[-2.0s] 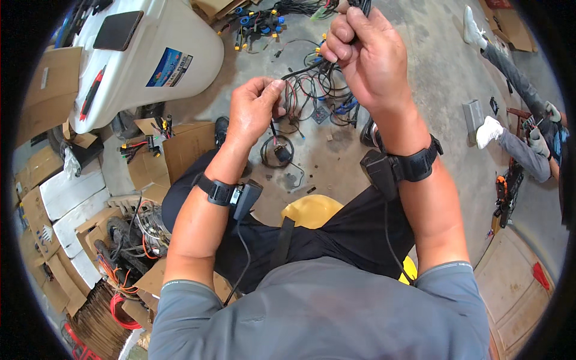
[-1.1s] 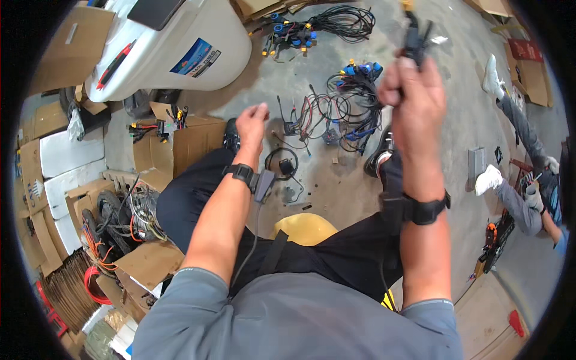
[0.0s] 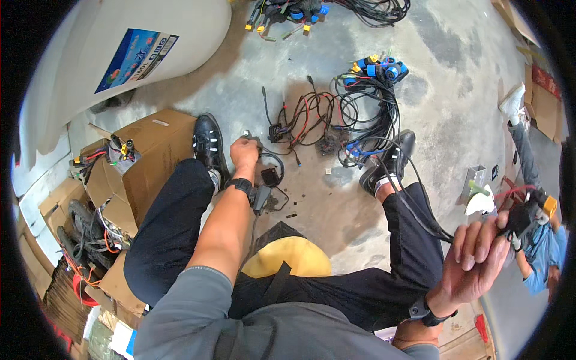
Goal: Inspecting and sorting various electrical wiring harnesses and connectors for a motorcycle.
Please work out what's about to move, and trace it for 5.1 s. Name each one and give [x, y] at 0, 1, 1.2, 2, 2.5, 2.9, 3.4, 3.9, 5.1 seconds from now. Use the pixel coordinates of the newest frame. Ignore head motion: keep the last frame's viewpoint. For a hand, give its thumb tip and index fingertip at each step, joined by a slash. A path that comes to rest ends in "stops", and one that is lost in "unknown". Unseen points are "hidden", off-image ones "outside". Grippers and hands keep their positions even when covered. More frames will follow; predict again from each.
bundle of black wiring harnesses with yellow plug and square socket: [517, 220] [383, 184] [453, 170] [477, 186] [344, 246] [316, 252] [306, 242] [304, 229] [510, 266]
thin black cable with metal connector: [256, 142] [226, 245] [264, 274] [344, 296] [298, 268] hidden hidden hidden hidden
red and black harness with finned module: [284, 130] [284, 130] [284, 130] [284, 130] hidden hidden hidden hidden [278, 120]
left hand: [255, 140]/[252, 143] [163, 211]/[153, 192] [146, 302]/[133, 297] [327, 307]/[339, 309] [262, 278]/[291, 235] [280, 282]/[274, 248] [273, 261]/[263, 244] [274, 248]/[265, 236] [288, 141]/[277, 131]
right hand: [506, 240]/[503, 210] [370, 222]/[363, 203] [414, 203]/[403, 178] [471, 196]/[463, 174] [332, 276]/[311, 264] [307, 270]/[287, 262] [298, 261]/[279, 255] [294, 253]/[289, 240] [498, 272]/[489, 252]

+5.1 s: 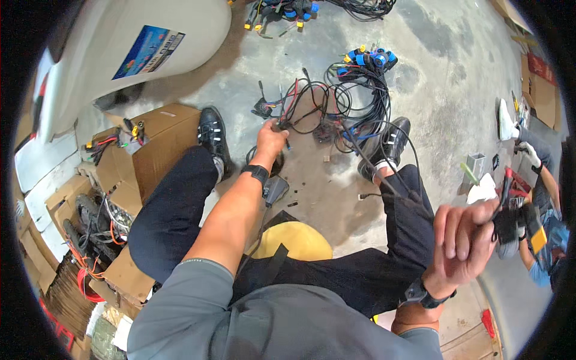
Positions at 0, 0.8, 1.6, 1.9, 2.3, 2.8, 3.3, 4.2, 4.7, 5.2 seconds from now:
bundle of black wiring harnesses with yellow plug and square socket: [507, 223] [481, 187] [320, 136] [371, 109] [355, 112] [469, 102] [444, 104] [479, 122] [444, 98] [335, 95]
red and black harness with finned module: [275, 112] [272, 114] [257, 139] [287, 117] [287, 133] [279, 145] [299, 156] [319, 161] [268, 143] [219, 198]
left hand: [284, 132]/[274, 123] [282, 118]/[281, 117] [237, 124]/[250, 109] [226, 109]/[238, 91] [271, 144]/[268, 87] [241, 115]/[255, 117] [277, 178]/[289, 163] [304, 193]/[305, 142] [269, 179]/[270, 108] [177, 252]/[186, 98]
right hand: [494, 230]/[480, 211] [455, 189]/[440, 172] [334, 170]/[342, 155] [365, 141]/[372, 127] [355, 142]/[355, 122] [440, 105]/[429, 79] [413, 121]/[396, 92] [453, 129]/[433, 98] [413, 107]/[396, 94] [331, 115]/[333, 119]

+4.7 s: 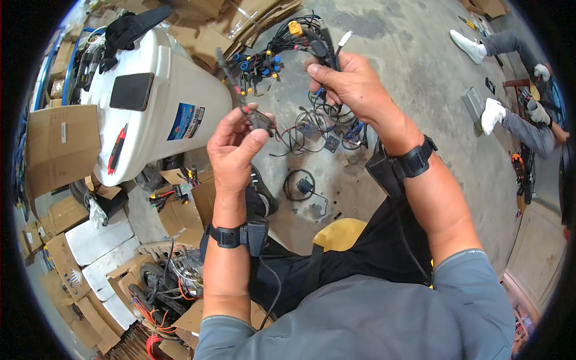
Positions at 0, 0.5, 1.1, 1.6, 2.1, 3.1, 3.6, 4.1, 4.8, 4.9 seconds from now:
bundle of black wiring harnesses with yellow plug and square socket: [325, 54] [303, 99] [323, 55] [340, 37] [286, 132] [272, 120] [266, 128] [272, 127] [277, 102] [277, 104]
red and black harness with finned module: [261, 121] [235, 116] [281, 148] [292, 84] [293, 160] hidden hidden hidden hidden hidden
left hand: [267, 134]/[256, 106] [221, 135]/[220, 94] [269, 176]/[268, 129] [309, 187]/[314, 148] [257, 115]/[270, 113] [288, 128]/[276, 102] [294, 133]/[272, 109] [288, 131]/[260, 99] [232, 110]/[233, 95] [238, 110]/[243, 94]
right hand: [311, 69]/[307, 71] [306, 111]/[312, 115] [305, 75]/[311, 69] [321, 58]/[328, 50] [300, 146]/[288, 140] [280, 132]/[266, 126] [275, 135]/[254, 122] [277, 140]/[274, 145] [281, 110]/[275, 125] [280, 111]/[275, 128]

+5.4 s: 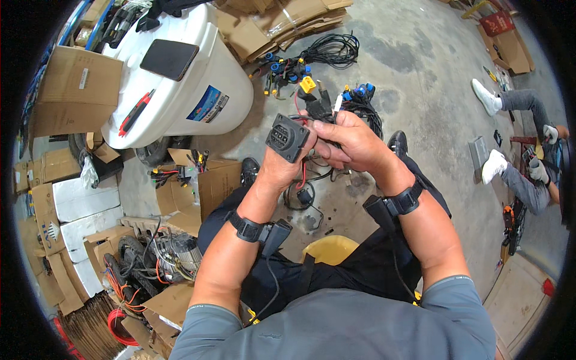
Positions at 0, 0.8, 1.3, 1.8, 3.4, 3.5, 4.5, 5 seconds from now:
bundle of black wiring harnesses with yellow plug and square socket: [311, 121] [299, 132] [280, 132] [268, 129] [237, 151] [239, 159] [266, 229] [256, 229]
left hand: [311, 130]/[313, 121] [329, 136]/[316, 118] [303, 124]/[305, 116] [291, 117]/[290, 120] [239, 122]/[251, 153] [233, 132]/[242, 163] [253, 199]/[244, 199] [224, 203]/[230, 219]
right hand: [318, 121]/[312, 136] [307, 155]/[305, 154] [301, 154]/[299, 148] [295, 157]/[302, 151] [291, 177]/[298, 166] [291, 182]/[298, 169] [327, 246]/[323, 237] [327, 243]/[328, 230]

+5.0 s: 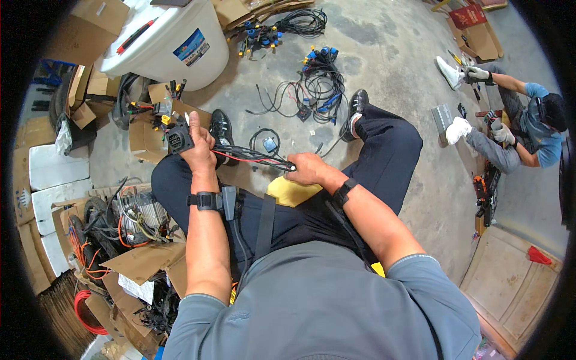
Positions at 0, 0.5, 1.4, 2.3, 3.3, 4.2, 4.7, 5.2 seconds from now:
bundle of black wiring harnesses with yellow plug and square socket: [220, 150] [217, 149] [210, 149] [204, 150] [206, 147] [205, 146] [206, 144] [210, 135]
left hand: [194, 113]/[196, 131] [184, 113]/[190, 134] [172, 118]/[180, 140] [168, 119]/[177, 139] [193, 112]/[192, 127] [194, 112]/[198, 133] [198, 112]/[200, 129] [227, 116]/[220, 129]
right hand: [292, 177]/[292, 166] [298, 178]/[295, 163] [302, 173]/[303, 165] [305, 166]/[308, 162] [301, 169]/[299, 159] [294, 154]/[292, 150] [298, 169]/[298, 166] [294, 168]/[293, 163]

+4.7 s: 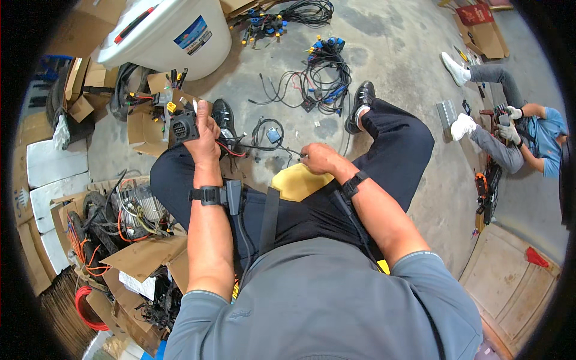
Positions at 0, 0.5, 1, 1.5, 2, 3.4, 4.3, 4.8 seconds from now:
bundle of black wiring harnesses with yellow plug and square socket: [209, 135] [214, 126] [212, 126] [217, 143] [227, 139] [224, 55] [237, 30] [227, 35]
coiled black cable with small box: [268, 135] [268, 135] [268, 135] [268, 135] [269, 137] [294, 38] [286, 36] [288, 39]
left hand: [201, 102]/[203, 120] [232, 106]/[225, 120] [234, 113]/[225, 122] [237, 135]/[230, 145] [254, 131]/[243, 141] [246, 48]/[247, 51] [263, 31]/[266, 32] [255, 28]/[256, 31]
right hand: [303, 162]/[303, 158] [300, 160]/[298, 155] [285, 148]/[284, 145] [280, 131]/[278, 128] [282, 134]/[280, 130] [329, 42]/[330, 38] [302, 36]/[298, 29] [309, 30]/[301, 29]

